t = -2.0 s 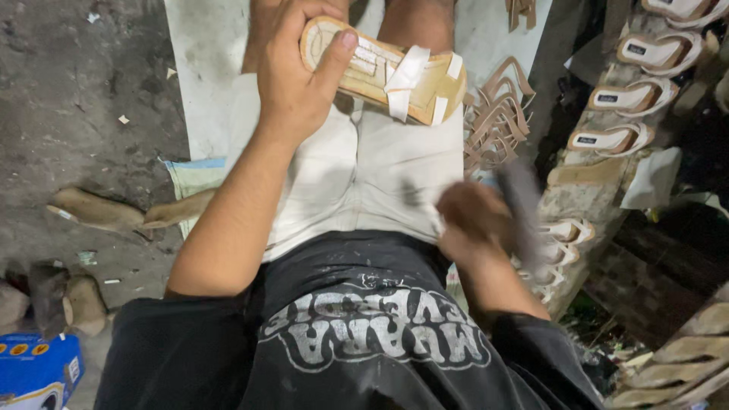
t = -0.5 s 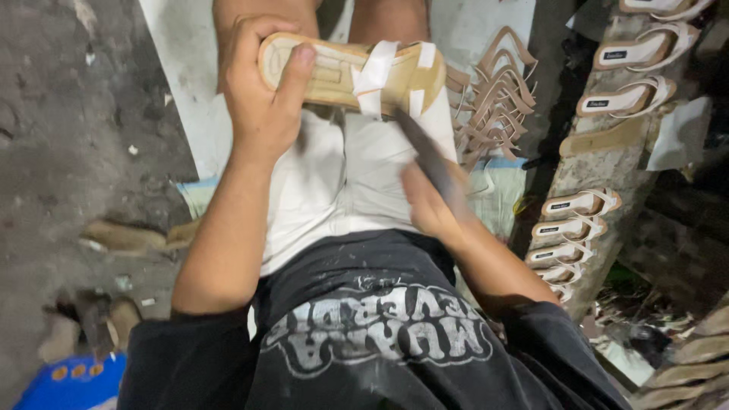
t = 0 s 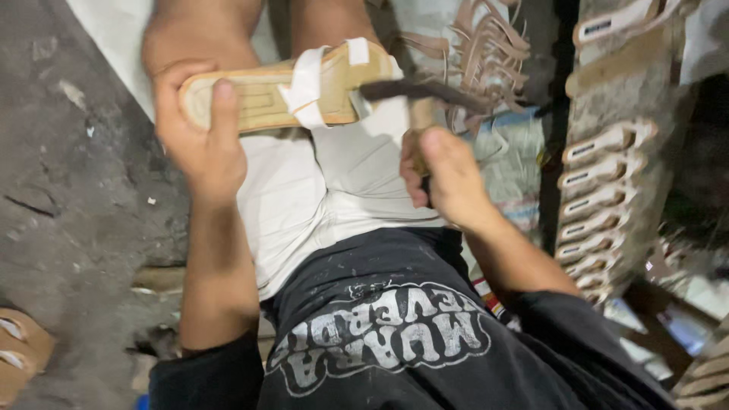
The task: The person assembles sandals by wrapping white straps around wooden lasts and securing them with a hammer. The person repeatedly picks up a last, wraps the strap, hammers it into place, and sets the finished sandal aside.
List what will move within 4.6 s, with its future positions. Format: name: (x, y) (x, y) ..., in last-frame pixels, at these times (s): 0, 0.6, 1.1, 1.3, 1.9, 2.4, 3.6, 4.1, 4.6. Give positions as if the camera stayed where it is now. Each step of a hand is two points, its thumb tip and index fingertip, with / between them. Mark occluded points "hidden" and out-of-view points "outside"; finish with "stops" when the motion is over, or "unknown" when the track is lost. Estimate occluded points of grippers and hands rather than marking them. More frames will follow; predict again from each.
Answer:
white-strapped sandal: (285, 93) (306, 75) (292, 79) (296, 69) (295, 99) (158, 205) (173, 226) (201, 212) (549, 6)
hammer: (421, 112) (466, 117) (395, 100) (388, 183) hidden hidden hidden hidden (400, 176)
wooden shoe last: hidden hidden hidden hidden (336, 102) (311, 155) (334, 195) stops
left hand: (227, 78)/(210, 67) (218, 79)/(198, 61) (213, 74)/(189, 55) (250, 82)/(181, 35) (312, 185)/(294, 38) (25, 199)/(125, 102) outside/(78, 120) outside/(109, 108) (328, 126)/(324, 101)
right hand: (449, 144)/(422, 163) (488, 102)/(442, 118) (417, 117)/(396, 151) (419, 203)/(421, 179) (382, 204)/(414, 109) (365, 225)/(329, 182) (358, 172)/(350, 188) (364, 158)/(353, 177) (526, 82)/(522, 58)

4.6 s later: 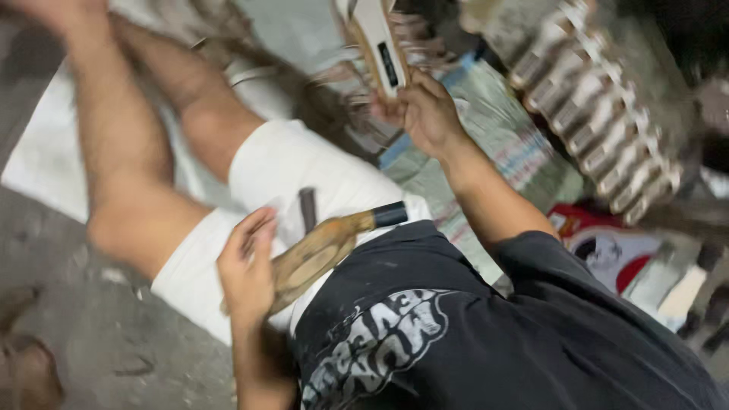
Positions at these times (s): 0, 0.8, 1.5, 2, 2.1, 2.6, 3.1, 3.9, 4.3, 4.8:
white-strapped sandal: (378, 43) (516, 64) stops
wooden shoe last: (308, 262) (308, 262) (308, 262) (271, 307) (266, 312) (249, 231) (314, 260) (325, 294) (305, 293) (315, 278)
strapless sandal sole: (478, 11) (478, 11) (490, 53) (152, 292) (117, 323) (106, 357) (134, 378) (220, 299) (235, 208) (199, 132)
left hand: (259, 227)/(250, 206) (267, 202)/(260, 189) (265, 207)/(254, 192) (75, 310)/(106, 258) (37, 364)/(71, 297) (163, 322)/(175, 256) (213, 306)/(279, 257) (234, 295)/(277, 243) (272, 255)/(254, 234) (267, 229)/(255, 213)
right hand: (411, 94)/(397, 77) (493, 90)/(484, 86) (451, 88)/(450, 83) (321, 304)/(285, 270) (330, 327)/(282, 302) (295, 293)/(273, 255) (286, 241)/(263, 219) (284, 236)/(270, 208) (304, 123)/(301, 118) (375, 62)/(386, 55)

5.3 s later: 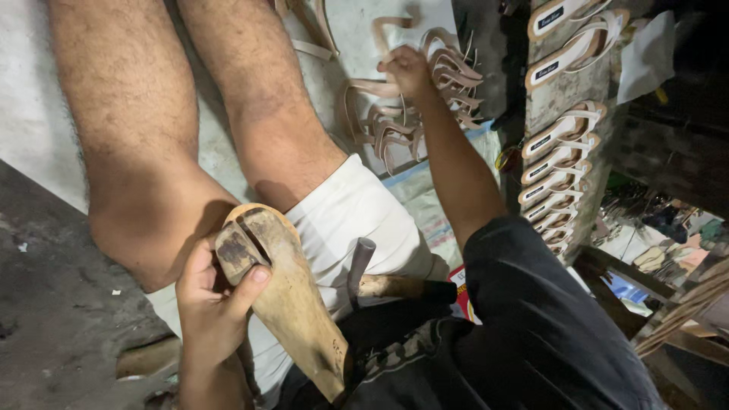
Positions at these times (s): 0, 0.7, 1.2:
wooden shoe last: (285, 298) (299, 296) (323, 362)
strapless sandal sole: (267, 213) (254, 215) (278, 380)
loose white strap: (390, 36) outside outside
left hand: (264, 268)/(245, 235) (271, 278)/(255, 241) outside/(274, 369)
right hand: (381, 47)/(382, 40) (408, 7)/outside (453, 404)/(461, 391)

